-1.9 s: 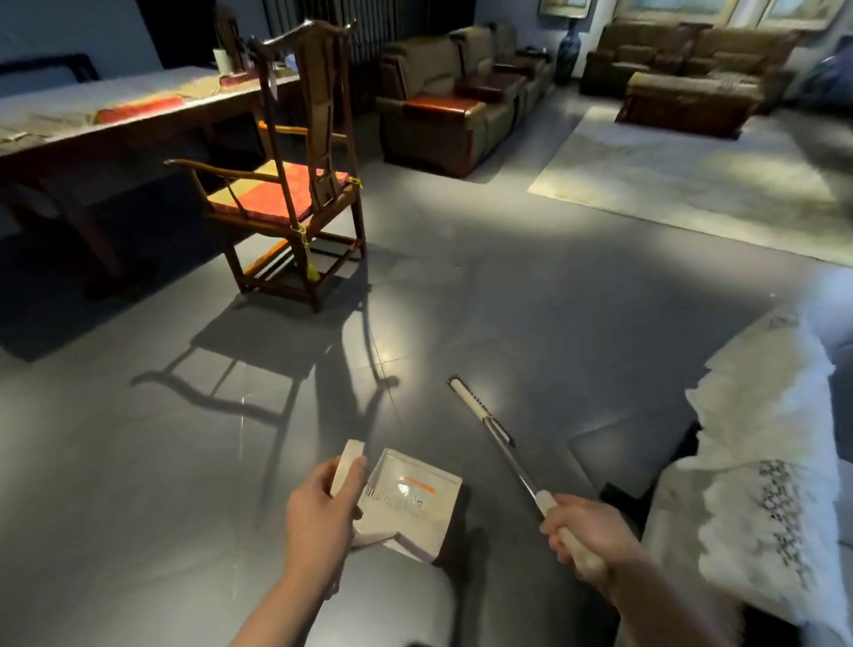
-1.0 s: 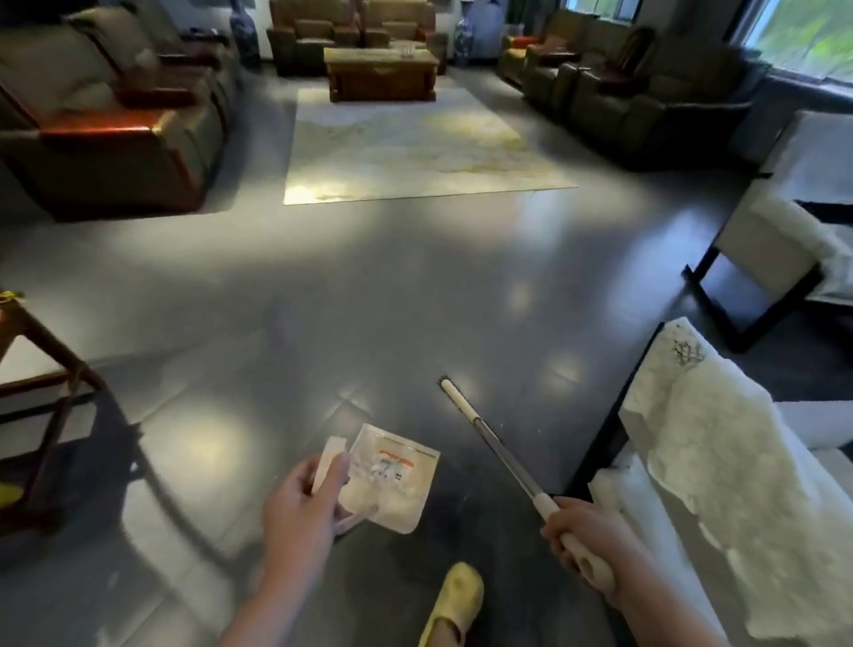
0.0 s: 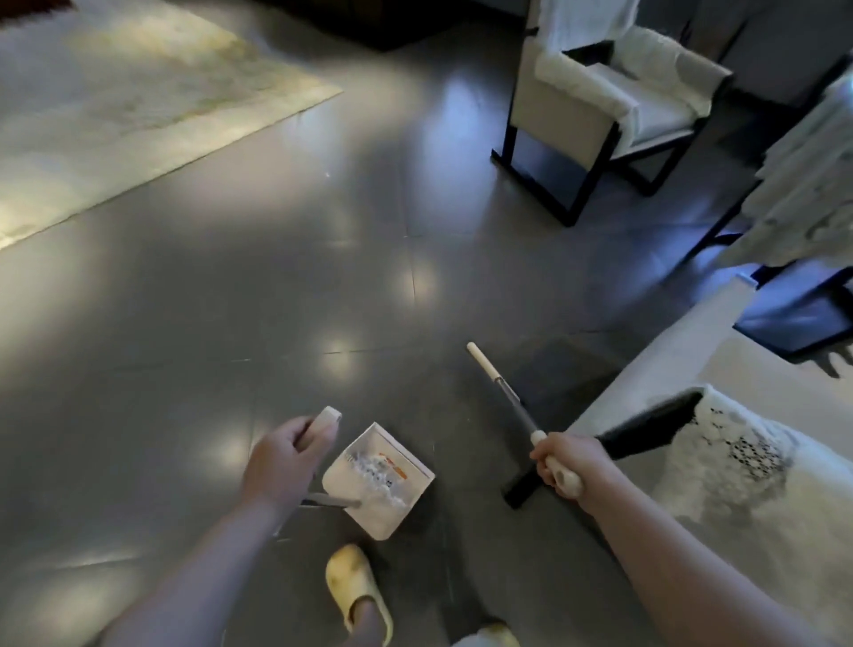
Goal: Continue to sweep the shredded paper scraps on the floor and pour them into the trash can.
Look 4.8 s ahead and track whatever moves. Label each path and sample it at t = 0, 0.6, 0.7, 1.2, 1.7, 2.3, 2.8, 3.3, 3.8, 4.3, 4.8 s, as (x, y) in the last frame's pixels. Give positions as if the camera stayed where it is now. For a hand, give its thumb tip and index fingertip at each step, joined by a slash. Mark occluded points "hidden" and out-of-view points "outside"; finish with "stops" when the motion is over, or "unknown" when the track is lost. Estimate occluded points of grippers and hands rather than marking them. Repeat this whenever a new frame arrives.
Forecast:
beige long-handled dustpan: (373, 488) (328, 434) (324, 434) (325, 438) (313, 440) (315, 297) (318, 162) (325, 90) (389, 64) (389, 46) (320, 19)
white broom with metal shaft: (521, 412) (429, 443) (425, 440) (405, 435) (399, 426) (445, 283) (434, 156) (432, 101) (490, 90) (446, 64) (412, 45)
pile of white shredded paper scraps: (377, 475) (335, 424) (331, 425) (333, 430) (318, 429) (319, 288) (317, 152) (327, 84) (392, 60) (390, 42) (321, 16)
left hand: (331, 418)/(328, 442) (311, 359)/(309, 381) (311, 358)/(307, 381) (320, 371)/(317, 390) (308, 375)/(304, 394) (273, 262)/(278, 284) (278, 137)/(287, 157) (302, 70)/(302, 83) (349, 34)/(350, 55) (337, 18)/(341, 34) outside/(295, 13)
right hand: (539, 460)/(542, 456) (494, 508)/(480, 481) (481, 513)/(474, 478) (453, 519)/(443, 478) (453, 496)/(440, 479) (482, 319)/(476, 315) (464, 178)/(464, 175) (441, 125)/(439, 118) (488, 100)/(489, 100) (450, 72)/(450, 71) (417, 53)/(419, 55)

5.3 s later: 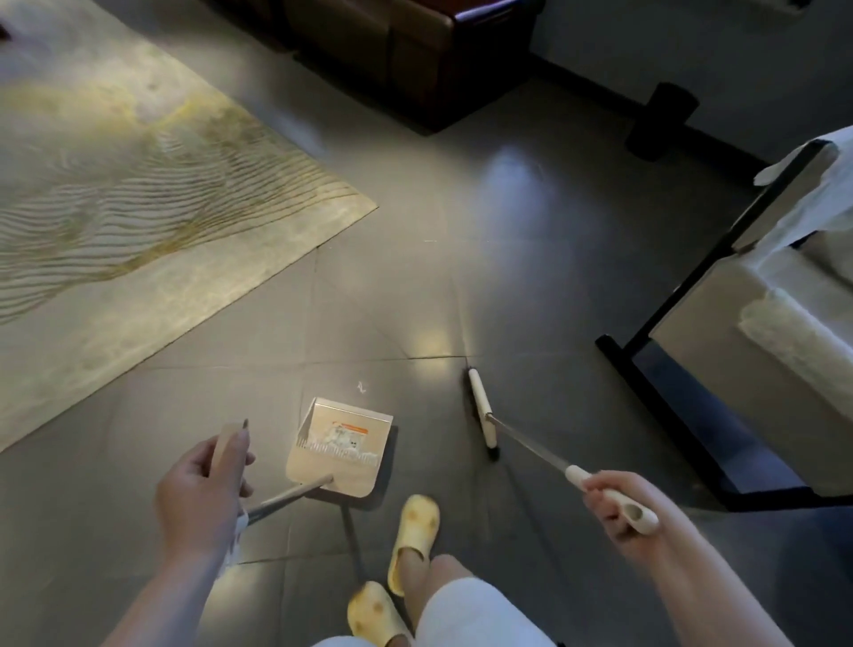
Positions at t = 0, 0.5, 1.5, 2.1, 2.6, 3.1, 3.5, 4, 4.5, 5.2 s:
beige long-handled dustpan: (337, 458) (298, 407) (56, 441) (78, 432) (81, 435) (173, 357) (350, 256) (504, 184) (562, 74) (644, 47)
white broom with metal shaft: (533, 446) (458, 385) (283, 359) (168, 407) (151, 404) (277, 327) (470, 273) (598, 176) (633, 97) (707, 60)
pile of white shredded paper scraps: (340, 442) (300, 390) (65, 431) (88, 420) (90, 420) (180, 354) (360, 247) (514, 174) (570, 68) (651, 41)
left hand: (238, 428)/(252, 457) (181, 375)/(199, 401) outside (22, 361)/(11, 379) (29, 370)/(19, 385) (141, 297)/(135, 317) (307, 170)/(305, 205) (462, 124)/(457, 128) (552, 41)/(548, 44) (631, 11)/(628, 19)
right hand: (583, 489)/(581, 489) (470, 416)/(471, 412) (296, 404)/(304, 388) (225, 445)/(219, 430) (191, 438)/(196, 431) (303, 379)/(302, 371) (475, 344)/(470, 340) (610, 216)/(613, 212) (642, 126)/(644, 120) (717, 78)/(716, 79)

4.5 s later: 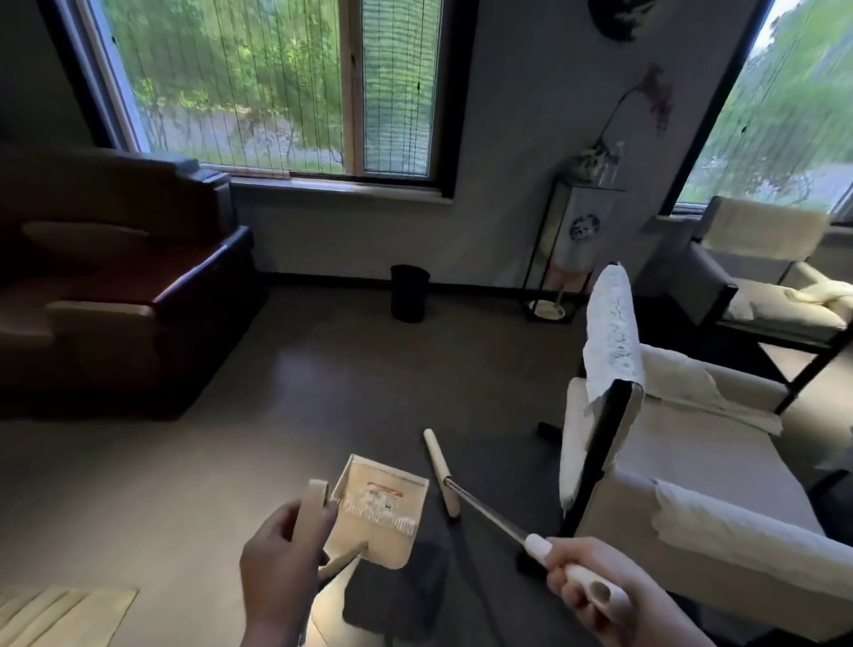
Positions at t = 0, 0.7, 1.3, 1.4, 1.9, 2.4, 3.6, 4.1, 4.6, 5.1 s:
beige long-handled dustpan: (373, 522) (410, 341) (403, 272) (404, 266) (416, 249) (412, 250) (400, 246) (397, 245) (411, 249) (409, 236)
white broom with metal shaft: (492, 515) (477, 336) (449, 266) (448, 260) (450, 241) (444, 233) (428, 229) (432, 232) (441, 240) (450, 237)
pile of white shredded paper scraps: (378, 503) (412, 331) (405, 269) (407, 263) (419, 248) (414, 249) (402, 244) (401, 244) (412, 246) (412, 232)
left hand: (335, 504)/(331, 511) (378, 319)/(380, 328) (391, 253)/(390, 256) (394, 249)/(393, 250) (403, 224)/(401, 228) (409, 229)/(407, 231) (383, 236)/(382, 241) (394, 246)/(396, 255) (404, 255)/(404, 261) (415, 258)/(414, 258)
right hand: (541, 572)/(539, 563) (502, 355)/(501, 355) (465, 275)/(464, 274) (463, 269)/(462, 271) (462, 246)/(461, 249) (457, 236)/(456, 237) (440, 231)/(438, 232) (442, 232)/(441, 234) (452, 239)/(450, 246) (464, 238)/(462, 241)

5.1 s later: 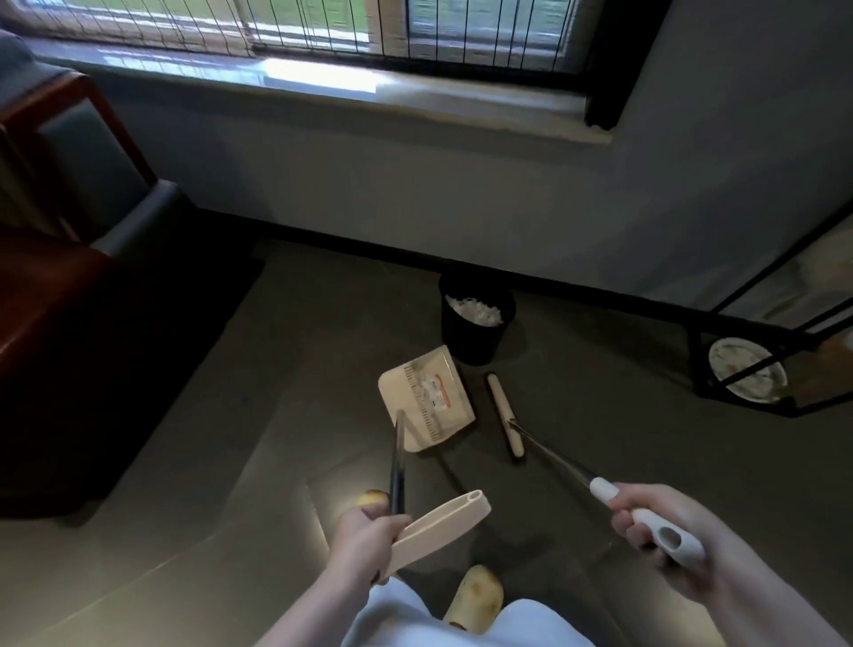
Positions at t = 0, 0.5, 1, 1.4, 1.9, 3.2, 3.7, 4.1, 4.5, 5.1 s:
beige long-handled dustpan: (420, 406) (355, 346) (430, 269) (486, 271) (504, 272) (525, 250) (518, 278) (539, 255) (571, 219) (678, 292)
white broom with metal shaft: (556, 456) (577, 426) (617, 425) (646, 416) (649, 441) (643, 443) (650, 436) (648, 437) (655, 423) (744, 425)
pile of white shredded paper scraps: (431, 392) (365, 330) (448, 261) (503, 301) (512, 313) (477, 313) stops
left hand: (412, 527)/(409, 525) (397, 530)/(360, 502) (373, 520)/(391, 480) (367, 473)/(400, 440) (416, 433)/(429, 403) (412, 399)/(420, 362) (430, 351)/(424, 330) unknown
right hand: (608, 505)/(598, 494) (628, 473)/(620, 471) (668, 481)/(657, 472) (697, 485)/(694, 471) (701, 508)/(680, 486) (694, 514)/(674, 496) (702, 510)/(678, 490) (693, 501)/(689, 490) (718, 485)/(711, 482) (793, 498)/(786, 489)

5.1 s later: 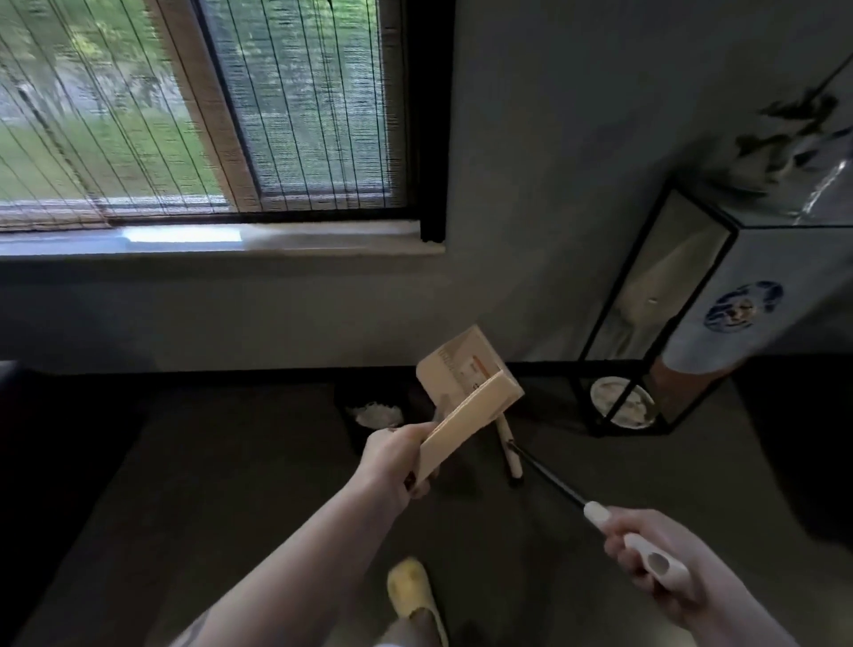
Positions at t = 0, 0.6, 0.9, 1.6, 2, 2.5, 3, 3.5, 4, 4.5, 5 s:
beige long-handled dustpan: (464, 382) (464, 345) (468, 344) (483, 360) (478, 356) (469, 359) (468, 359) (469, 356) (467, 355) (465, 355) (455, 357)
white broom with metal shaft: (550, 476) (539, 378) (541, 342) (534, 319) (534, 323) (507, 332) (501, 345) (503, 316) (481, 332) stops
left hand: (442, 432)/(443, 439) (456, 356)/(462, 363) (471, 328)/(477, 340) (475, 335)/(486, 353) (482, 343)/(482, 346) (474, 337)/(471, 344) (472, 337)/(472, 342) (480, 329)/(481, 335) (480, 329)/(481, 335) (473, 345)/(480, 334) (493, 362)/(481, 334)
right hand: (597, 532)/(592, 525) (565, 404)/(562, 401) (565, 361)/(559, 362) (552, 321)/(552, 329) (555, 318)/(551, 325) (522, 315)/(510, 310) (509, 327)/(515, 328) (517, 292)/(526, 296) (490, 312)/(502, 315) (478, 309)/(485, 318) (474, 311)/(482, 319)

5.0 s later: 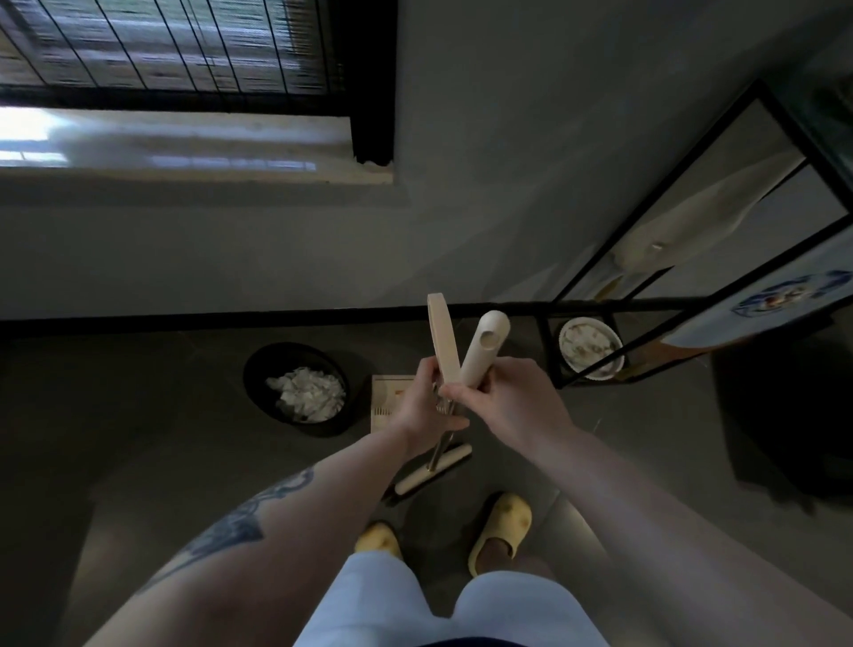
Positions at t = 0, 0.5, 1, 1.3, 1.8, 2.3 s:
beige long-handled dustpan: (407, 404) (411, 400) (412, 398) (427, 376) (460, 291) (467, 293)
white broom with metal shaft: (446, 430) (448, 411) (451, 407) (455, 380) (485, 277) (490, 270)
left hand: (465, 418)/(448, 362) (465, 407)/(450, 354) (460, 396)/(454, 355) (470, 364)/(461, 322) (484, 282)/(478, 252) (482, 276)/(464, 252)
right hand: (441, 382)/(454, 385) (449, 377)/(463, 389) (448, 374)/(454, 365) (469, 329)/(474, 317) (489, 234)/(493, 240) (480, 228)/(481, 226)

